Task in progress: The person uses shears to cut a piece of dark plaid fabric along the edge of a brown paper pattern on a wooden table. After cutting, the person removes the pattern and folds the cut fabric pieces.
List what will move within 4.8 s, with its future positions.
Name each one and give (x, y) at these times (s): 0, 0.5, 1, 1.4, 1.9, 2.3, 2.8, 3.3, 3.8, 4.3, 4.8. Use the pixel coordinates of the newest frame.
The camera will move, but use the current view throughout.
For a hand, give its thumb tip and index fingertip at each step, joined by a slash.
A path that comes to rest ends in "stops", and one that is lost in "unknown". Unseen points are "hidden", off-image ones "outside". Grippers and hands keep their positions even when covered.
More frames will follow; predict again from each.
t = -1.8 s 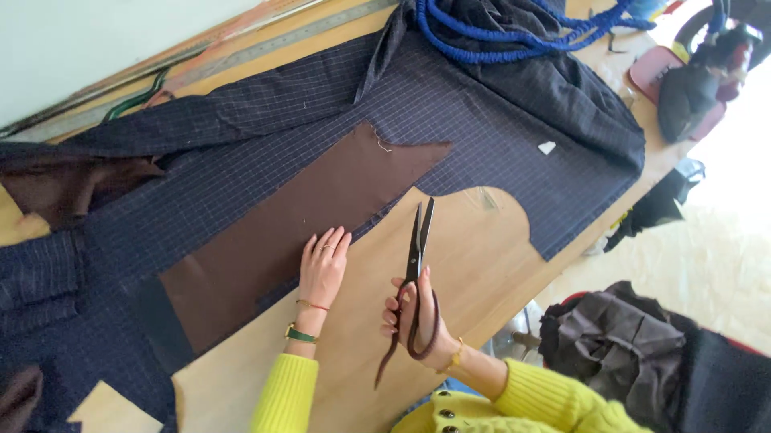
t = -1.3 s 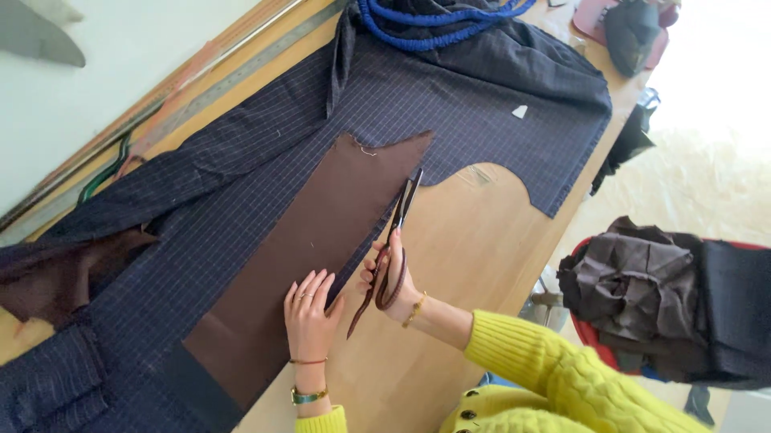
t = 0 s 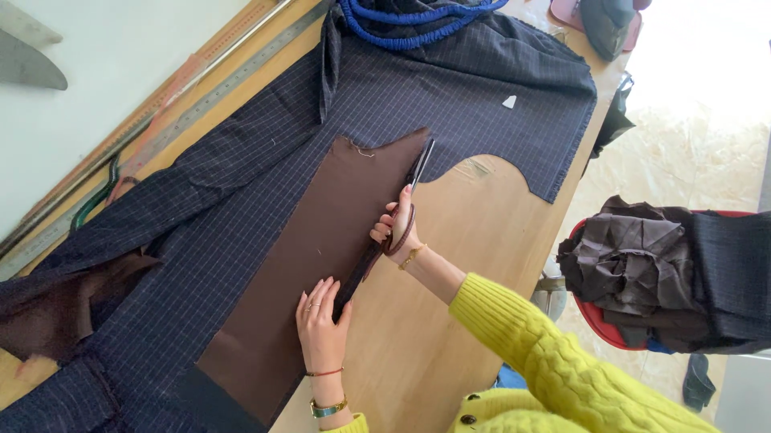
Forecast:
large tailor's shears: (404, 207) (410, 196) (451, 205) (500, 179) (510, 149) (509, 141) (505, 145) (508, 104) (481, 56) (457, 64) (454, 69)
left hand: (347, 301)/(338, 282) (348, 302)/(339, 283) (352, 303)/(338, 288) (403, 232)/(393, 216) (445, 141)/(425, 126) (445, 135)/(428, 122) (444, 133)/(428, 122) (474, 145)/(456, 139) (433, 137)/(435, 137) stops
right hand: (412, 186)/(392, 210) (418, 174)/(399, 199) (456, 188)/(437, 217) (503, 162)/(483, 182) (512, 141)/(499, 162) (511, 136)/(502, 162) (504, 144)/(512, 162) (518, 102)/(507, 115) (495, 43)/(470, 78) (471, 54)/(449, 85) (469, 59)/(450, 92)

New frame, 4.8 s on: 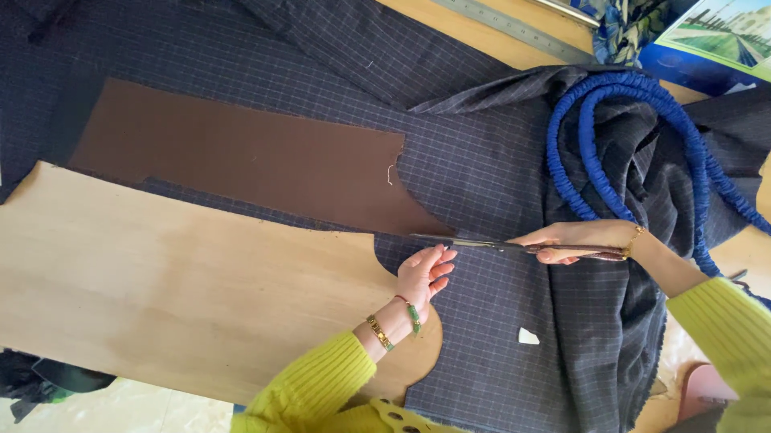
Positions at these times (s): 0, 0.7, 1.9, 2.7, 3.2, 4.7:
large tailor's shears: (524, 248) (509, 244) (476, 249) (452, 246) (435, 241) (379, 235)
left hand: (442, 248)/(444, 249) (444, 248)/(445, 251) (446, 252)/(447, 255) (448, 253)/(449, 256) (449, 253)/(449, 257) (450, 266)/(451, 268)
right hand: (537, 264)/(498, 251) (514, 261)/(487, 240) (477, 257)/(493, 260) (448, 257)/(469, 260) (438, 250)/(452, 256) (373, 242)/(398, 250)

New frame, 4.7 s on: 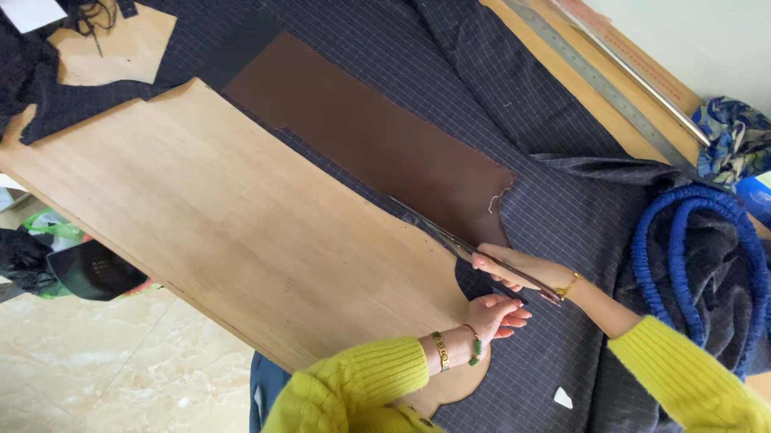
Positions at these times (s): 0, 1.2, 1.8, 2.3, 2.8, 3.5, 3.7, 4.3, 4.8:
large tailor's shears: (473, 251) (434, 231) (414, 225) (411, 207) (400, 201) (383, 189) (377, 183) (368, 176) (356, 129)
thin strip of dark plaid fabric: hidden hidden hidden (358, 189) (354, 182) (353, 181) (351, 178) (348, 177) (331, 169)
left hand: (521, 302)/(518, 305) (522, 303)/(518, 311) (517, 303)/(517, 308) (325, 179)/(319, 168) (315, 167)/(320, 156) (316, 169)/(322, 159) (314, 168)/(322, 158) (309, 167)/(315, 154) (270, 135)/(288, 129)
right hand: (470, 255)/(483, 271) (427, 234)/(448, 249) (405, 222)/(427, 239) (403, 207)/(412, 215) (390, 198)/(400, 213) (368, 184)/(378, 202) (363, 174)/(372, 191) (356, 174)/(377, 200) (355, 126)/(350, 138)

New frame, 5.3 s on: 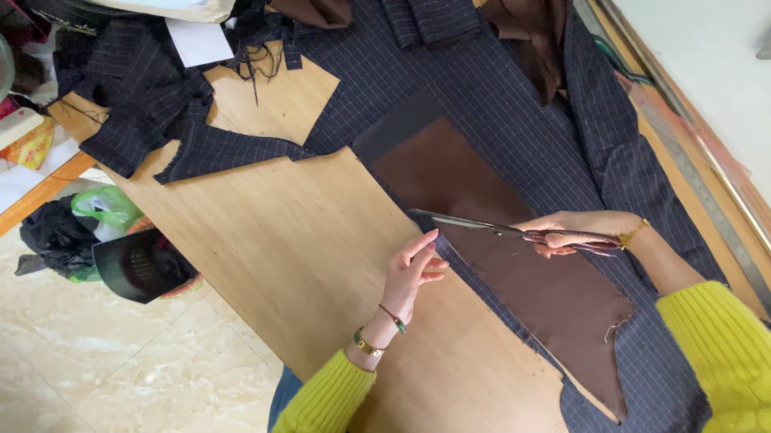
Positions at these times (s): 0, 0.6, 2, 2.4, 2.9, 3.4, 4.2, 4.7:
large tailor's shears: (520, 233) (516, 227) (515, 252) (503, 297) (481, 275) (469, 260) (451, 241) (444, 236)
thin strip of dark plaid fabric: (472, 280) (471, 278) (472, 284) (445, 284) (445, 284) (444, 268) (431, 245) (425, 233)
left hand: (431, 245)/(438, 233) (433, 244)/(437, 231) (431, 275)/(440, 263) (373, 230)/(380, 223) (405, 206)/(407, 211) (404, 211)/(403, 213) stops
right hand: (547, 245)/(502, 231) (531, 238)/(504, 225) (528, 276)/(506, 249) (549, 309)/(484, 304) (496, 288)/(472, 283) (483, 264)/(454, 266) (455, 240)/(440, 244) (445, 236)/(435, 241)

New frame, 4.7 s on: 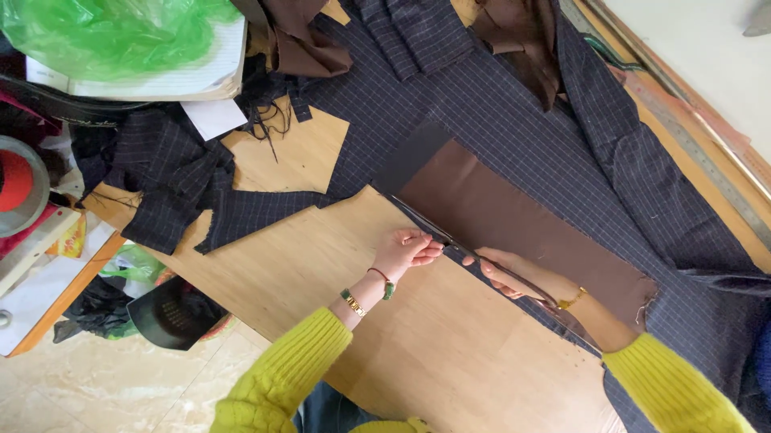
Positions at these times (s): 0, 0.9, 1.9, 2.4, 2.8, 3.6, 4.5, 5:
large tailor's shears: (476, 256) (456, 245) (450, 241) (449, 244) (445, 252) outside outside outside
thin strip of dark plaid fabric: (455, 254) (451, 251) (416, 239) stops
left hand: (431, 237)/(431, 238) (431, 236)/(432, 237) (354, 186)/(353, 173) (360, 186)/(356, 178) (358, 188)/(356, 181) (526, 299)/(530, 268) (667, 386)/(660, 390) (674, 391)/(679, 394)
right hand: (477, 258)/(467, 260) (454, 250)/(449, 255) (452, 244)/(444, 255) (443, 248)/(451, 261) (443, 273)/(443, 260) outside outside outside

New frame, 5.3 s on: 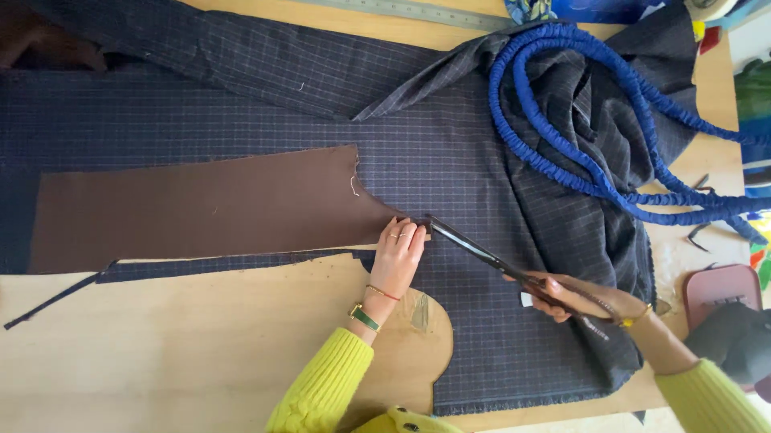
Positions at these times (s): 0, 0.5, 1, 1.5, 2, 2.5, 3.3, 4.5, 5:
large tailor's shears: (520, 278) (524, 252) (519, 245) (516, 249) (492, 243) (489, 245) (472, 246) (429, 259) (404, 264)
left hand: (418, 233)/(422, 229) (421, 230)/(426, 227) (420, 228)/(427, 226) (419, 228)/(428, 225) (425, 229)/(431, 224) (426, 230)/(428, 225) (416, 235)/(419, 229) (352, 246)/(352, 244) (304, 235)/(306, 231)
right hand: (545, 285)/(502, 280) (545, 262)/(500, 257) (535, 255)/(496, 252) (519, 257)/(504, 265) (498, 244)/(482, 252) (494, 256)/(493, 267) (471, 241)/(476, 256) (422, 252)/(432, 273) (404, 263)/(402, 273)

